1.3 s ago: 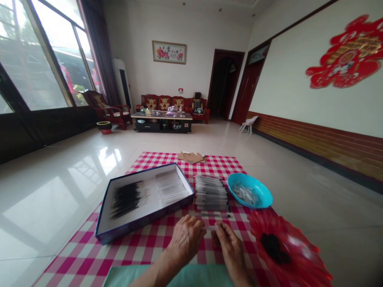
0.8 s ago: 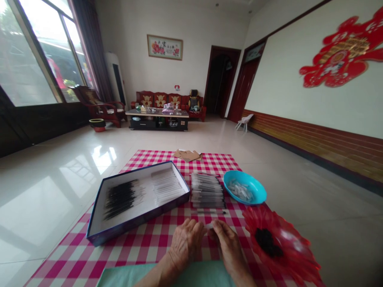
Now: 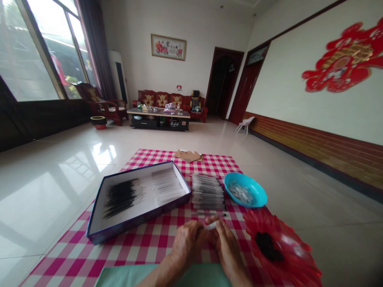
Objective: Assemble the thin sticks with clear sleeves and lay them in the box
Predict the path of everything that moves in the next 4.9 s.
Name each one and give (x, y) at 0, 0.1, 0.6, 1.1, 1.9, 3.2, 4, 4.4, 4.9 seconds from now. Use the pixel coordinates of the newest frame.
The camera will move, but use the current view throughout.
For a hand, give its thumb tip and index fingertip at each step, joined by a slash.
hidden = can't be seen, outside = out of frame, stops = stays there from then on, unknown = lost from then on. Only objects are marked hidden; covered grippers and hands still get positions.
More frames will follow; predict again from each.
clear pen barrel: (202, 230) (202, 229) (202, 229) (194, 240) (195, 232) (171, 183) hidden hidden hidden
small clear pen cap: (212, 226) (211, 224) (211, 226) (224, 217) (237, 189) hidden hidden hidden hidden
clear pen barrel: (209, 214) (209, 214) (209, 214) (209, 214) (209, 214) (209, 214) (208, 213) (204, 224) (203, 225)
left hand: (203, 231)/(203, 236) (200, 230)/(201, 234) (203, 230)/(204, 237) (206, 231)/(204, 241) (199, 226)/(202, 228) (173, 183)/(175, 184) (190, 199)/(192, 201) (192, 219)/(195, 221) (203, 230)/(206, 227)
right hand: (217, 222)/(212, 219) (216, 222)/(212, 222) (215, 224)/(211, 224) (225, 220)/(219, 217) (237, 188)/(239, 195) (213, 229)/(209, 225) (218, 227)/(213, 217) (216, 227)/(215, 215) (209, 230)/(205, 222)

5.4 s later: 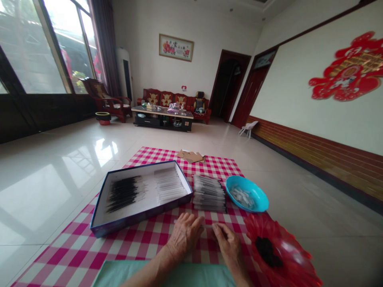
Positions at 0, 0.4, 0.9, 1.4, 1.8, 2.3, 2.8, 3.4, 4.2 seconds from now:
clear pen barrel: (202, 226) (203, 230) (202, 229) (197, 228) (189, 228) (186, 228) (184, 225) (186, 226) (182, 226)
small black pen tip: hidden hidden hidden hidden hidden (207, 226) (230, 221) hidden hidden
left hand: (201, 226)/(204, 223) (205, 232)/(203, 236) (205, 231)/(202, 237) (204, 230)/(202, 233) (203, 229)/(200, 231) (202, 227)/(197, 232) (199, 224)/(197, 227) (200, 225)/(198, 229) (200, 227)/(202, 227)
right hand: (215, 226)/(212, 227) (215, 224)/(210, 230) (213, 227)/(209, 232) (212, 229)/(208, 231) (211, 227)/(207, 233) (210, 229)/(207, 225) (232, 227)/(229, 220) (232, 228)/(229, 219) (241, 225)/(237, 223)

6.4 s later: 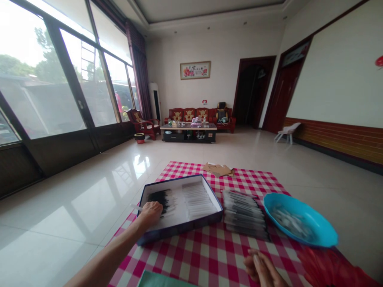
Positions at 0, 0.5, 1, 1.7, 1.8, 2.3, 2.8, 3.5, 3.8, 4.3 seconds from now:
clear pen barrel: (145, 210) (145, 210) (169, 211) (235, 244) (237, 248) (243, 255) (240, 258) (239, 258) (240, 258) (243, 264)
left hand: (156, 213)/(159, 214) (158, 211)/(160, 215) (181, 214)/(185, 214) (219, 230)/(215, 231) (221, 237)/(218, 240) (239, 255)/(245, 257) (242, 259)/(244, 271) (240, 258)/(240, 264) (236, 260)/(241, 268) (246, 264)/(243, 273)

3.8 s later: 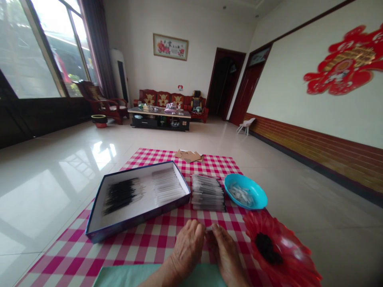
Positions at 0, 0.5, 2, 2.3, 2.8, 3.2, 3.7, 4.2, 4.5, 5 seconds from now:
clear pen barrel: (202, 230) (204, 235) (196, 228) (196, 230) (170, 180) (168, 176) hidden hidden hidden hidden
left hand: (199, 233)/(202, 238) (207, 234)/(204, 242) (199, 225)/(196, 230) (201, 228)/(198, 230) (174, 181)/(175, 182) (179, 181)/(180, 181) (196, 220)/(202, 220) (196, 220)/(197, 222) (197, 222)/(197, 224) (196, 222)/(199, 219)
right hand: (214, 227)/(211, 228) (216, 228)/(211, 224) (225, 203)/(222, 202) (215, 226)/(213, 222) (213, 228)/(211, 224) (215, 228)/(211, 223) (215, 222)/(208, 210) (215, 224)/(210, 215) (215, 225)/(211, 222) (213, 228)/(207, 222)

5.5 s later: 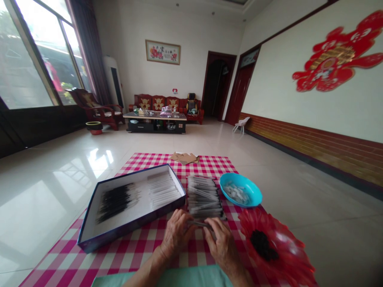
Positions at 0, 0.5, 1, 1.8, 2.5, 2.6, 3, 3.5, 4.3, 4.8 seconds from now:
clear pen barrel: (199, 223) (203, 218) (197, 221) (185, 229) stops
small black pen tip: hidden (221, 219) hidden hidden hidden (202, 222) stops
left hand: (194, 223)/(193, 222) (190, 218)/(190, 218) (197, 227)/(203, 226) (197, 227)/(199, 230) (197, 226)/(198, 229) (196, 226)/(197, 229) (196, 225)/(196, 227) (195, 224)/(195, 228) stops
right hand: (208, 228)/(205, 222) (217, 220)/(217, 214) (206, 223)/(202, 221) (205, 222)/(203, 226) (204, 225)/(201, 224) stops

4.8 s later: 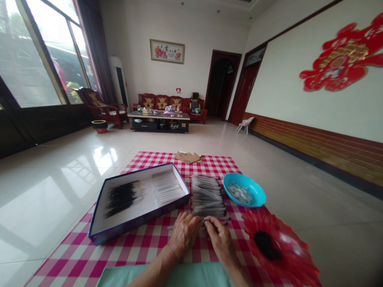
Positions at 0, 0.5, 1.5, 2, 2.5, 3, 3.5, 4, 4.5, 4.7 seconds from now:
clear pen barrel: (187, 225) (188, 225) (186, 226) (187, 227) (182, 227) (181, 227) (180, 227) (157, 205) (109, 188) (107, 186)
thin black pen refill: hidden hidden hidden hidden (223, 219) (214, 222) (208, 224) (159, 203) (119, 186) (121, 185)
left hand: (199, 222)/(200, 228) (199, 223)/(200, 228) (200, 223)/(201, 225) (203, 228)/(205, 227) (198, 224)/(202, 220) (203, 228)/(205, 229) (200, 226)/(201, 231) (173, 201)/(171, 206) (131, 182)/(129, 178) (129, 184)/(128, 183)
right hand: (207, 222)/(204, 220) (211, 220)/(210, 217) (243, 219)/(239, 212) (209, 225)/(206, 226) (246, 214)/(240, 214) (230, 216)/(226, 217) (224, 217)/(221, 215) (222, 217)/(218, 214) (220, 217)/(216, 215) (220, 216)/(215, 215)

